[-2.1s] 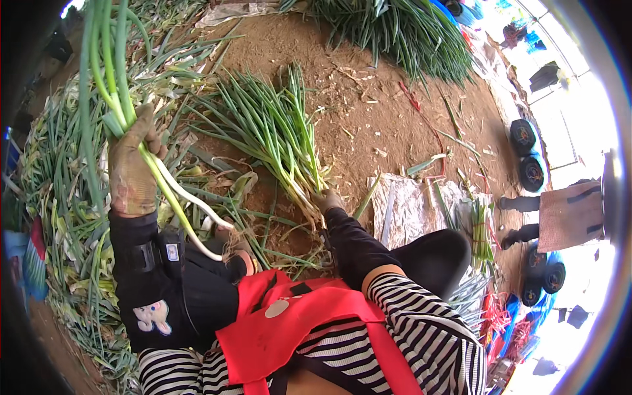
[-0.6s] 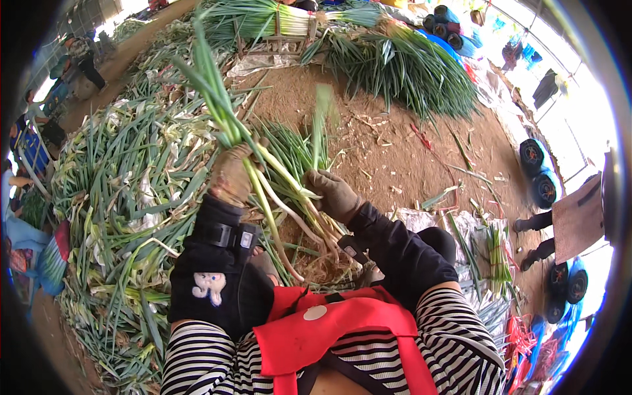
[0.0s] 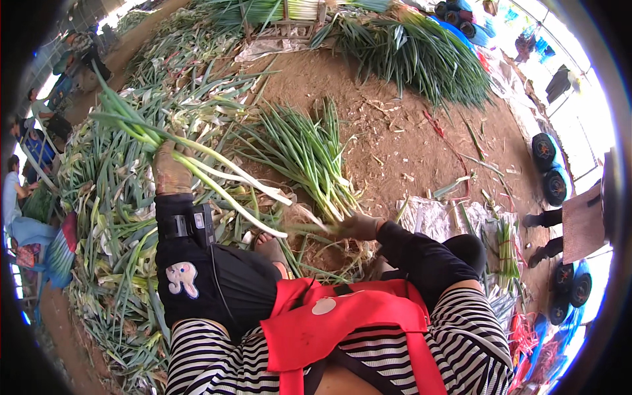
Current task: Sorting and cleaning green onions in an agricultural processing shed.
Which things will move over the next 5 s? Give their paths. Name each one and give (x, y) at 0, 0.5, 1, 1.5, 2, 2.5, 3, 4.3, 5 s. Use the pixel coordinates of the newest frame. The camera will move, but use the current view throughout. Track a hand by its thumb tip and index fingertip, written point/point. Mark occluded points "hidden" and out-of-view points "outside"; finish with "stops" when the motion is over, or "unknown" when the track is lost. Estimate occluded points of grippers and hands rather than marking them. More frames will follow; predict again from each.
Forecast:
bunch of green onions: (176, 154) (168, 141) (192, 138) (197, 141) (198, 140) (197, 147) (176, 141) (196, 142) (199, 139)
green onion: (180, 141) (171, 136) (195, 134) (200, 139) (201, 138) (199, 145) (179, 139) (202, 134) (205, 135)
left hand: (163, 134)/(169, 133) (160, 128)/(169, 128) (180, 120)/(188, 122) (180, 125)/(191, 125) (189, 126)/(198, 124) (188, 133)/(197, 137) (159, 128)/(167, 129) (191, 119)/(195, 119) (193, 123)/(199, 120)
right hand: (342, 237)/(340, 236) (322, 183)/(324, 178) (302, 188)/(301, 178) (307, 181)/(299, 190) (305, 190)/(305, 189) (303, 197)/(297, 205) (331, 229)/(333, 221) (302, 194)/(296, 193) (307, 184)/(299, 191)

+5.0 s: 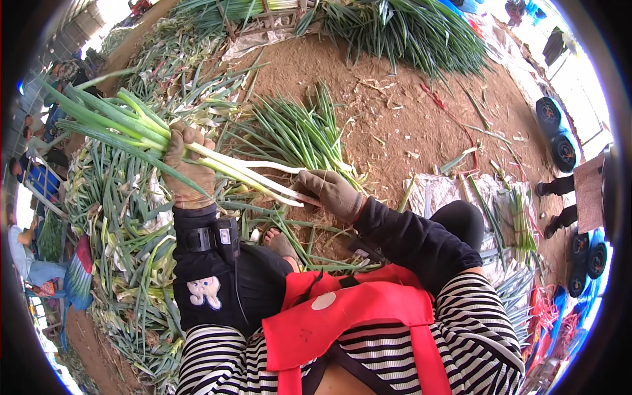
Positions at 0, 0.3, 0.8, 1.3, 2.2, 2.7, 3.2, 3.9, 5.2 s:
bunch of green onions: (183, 149) (188, 148) (189, 152) (183, 150) (201, 144) (211, 147) (229, 149) (541, 271) (483, 287)
green onion: (188, 144) (195, 141) (194, 144) (189, 146) (205, 135) (213, 142) (235, 150) (542, 274) (486, 290)
left hand: (173, 135)/(180, 131) (182, 128)/(187, 126) (179, 131)/(187, 129) (173, 135)/(180, 132) (191, 128)/(196, 126) (175, 136)/(192, 122) (205, 99)/(213, 98) (430, 126)/(426, 121) (317, 150)/(317, 153)
right hand: (301, 178)/(293, 185) (299, 194)/(298, 186) (300, 185)/(299, 188) (324, 162)/(314, 168) (297, 186)/(294, 155) (316, 202)/(300, 208) (276, 258)/(273, 243) (515, 274)/(515, 268) (449, 285)/(446, 281)

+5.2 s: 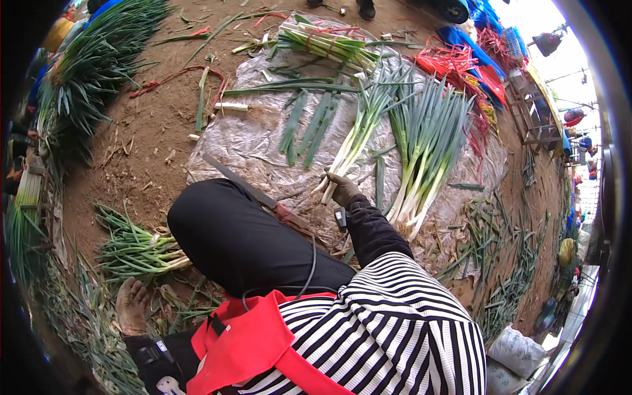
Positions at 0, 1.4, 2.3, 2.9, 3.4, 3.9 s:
bunch of green onions: (363, 126) (369, 128) (300, 136) hidden hidden hidden
left hand: (123, 285)/(129, 278) (126, 299)/(133, 294) (96, 316)/(100, 298) (96, 343)/(96, 332) (106, 359)/(106, 350) (104, 346)/(107, 337)
right hand: (329, 171)/(324, 171) (321, 169)/(330, 170) (275, 80)/(275, 91) (166, 218)/(166, 212) (182, 215)/(184, 216) (184, 236)/(183, 235)

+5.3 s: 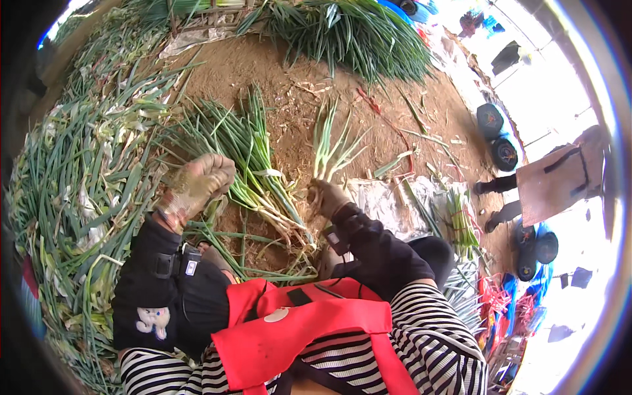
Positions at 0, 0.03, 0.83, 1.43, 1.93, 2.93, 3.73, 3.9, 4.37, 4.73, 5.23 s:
small bunch of thin green onions: (322, 163) (320, 168) (272, 191) (141, 141) (99, 254) hidden (92, 276) stops
long green onion: hidden hidden hidden hidden hidden hidden (236, 177) (241, 157) (261, 148) (228, 133) (149, 139)
left hand: (228, 168)/(232, 164) (230, 172)/(233, 169) (261, 208)/(257, 211) (143, 149)/(149, 151) (131, 276)/(134, 282) (108, 166)/(131, 151) (189, 166)/(197, 164) (202, 161)/(209, 160) (240, 123)/(266, 131) (243, 127)/(243, 130) (145, 125)/(150, 124)
right hand: (317, 177)/(310, 179) (312, 183)/(306, 185) (233, 227)/(230, 233) (270, 209)/(269, 214) (273, 224)/(276, 230) (303, 220)/(306, 219) (276, 205)/(275, 202) (284, 175)/(284, 181) (317, 214)/(292, 199) (268, 184)/(256, 170) (250, 193)/(257, 190)

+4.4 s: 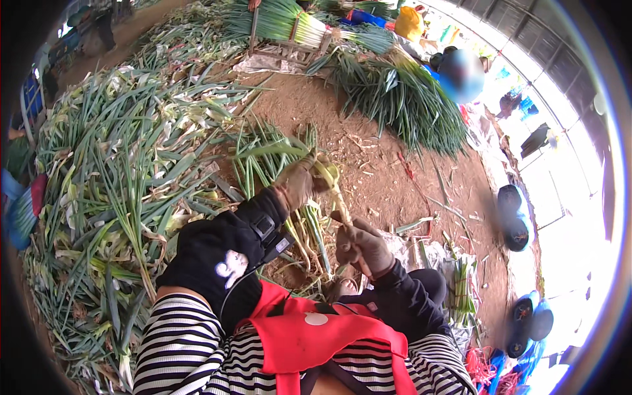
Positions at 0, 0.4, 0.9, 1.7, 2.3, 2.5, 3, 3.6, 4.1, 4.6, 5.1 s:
long green onion: (324, 173) (303, 153) (237, 132) (191, 130) (198, 129) (206, 131) (190, 135) (223, 135) (207, 136) (181, 158) (194, 156)
green onion: hidden hidden hidden hidden hidden hidden (273, 191) (273, 191) (273, 191) (262, 175) (279, 149)
left hand: (312, 149)/(327, 163) (315, 152)/(313, 155) (240, 120)/(241, 121) (167, 107)/(192, 104) (178, 105)/(201, 105) (189, 108)/(208, 110) (174, 110)/(192, 116) (208, 106)/(234, 111) (196, 110)/(211, 103) (178, 129)/(192, 131) (197, 133)/(205, 135)
right hand: (355, 231)/(336, 217) (322, 200)/(313, 189) (297, 208)/(302, 209) (295, 259)/(296, 256) (281, 228)/(294, 198) (276, 228)/(282, 213) (280, 260)/(282, 254) (276, 208)/(267, 202) (289, 273)/(286, 269) (273, 255)/(270, 248) (283, 202)/(278, 201)

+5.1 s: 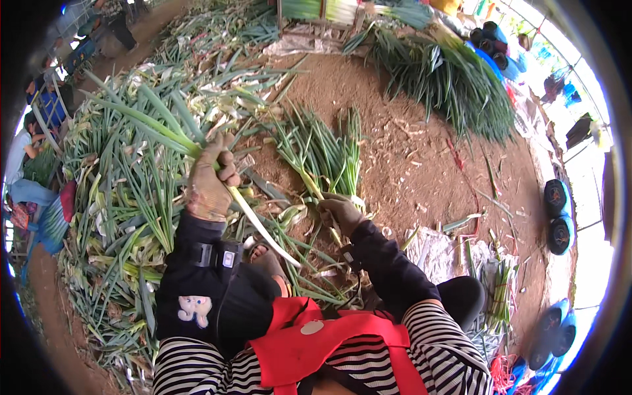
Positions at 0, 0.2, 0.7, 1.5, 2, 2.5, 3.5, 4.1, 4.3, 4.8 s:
long green onion: (215, 166) (242, 167) (288, 179) (222, 153) (188, 152) (209, 151) (208, 166) (219, 171) (219, 171) (250, 154)
green onion: (308, 181) (321, 183) (307, 196) (226, 156) (197, 136) (215, 142) (211, 164) (222, 171) (223, 170) (252, 157)
green onion: hidden hidden hidden hidden (329, 219) (329, 219) (329, 219) (322, 204) (317, 194) (324, 210)
left hand: (216, 140)/(226, 140) (248, 135)/(256, 139) (311, 148)/(303, 159) (229, 118)/(228, 128) (183, 119)/(190, 115) (194, 127)/(215, 118) (221, 135)/(227, 132) (228, 137)/(233, 136) (233, 137)/(235, 136) (268, 135)/(270, 135)
right hand: (323, 203)/(318, 201) (339, 201)/(327, 189) (332, 212)/(324, 197) (318, 235)/(322, 219) (331, 276)/(332, 265) (332, 247)/(330, 246) (355, 258)/(358, 255) (340, 251)/(344, 251) (327, 237)/(327, 234) (355, 208)/(342, 203)

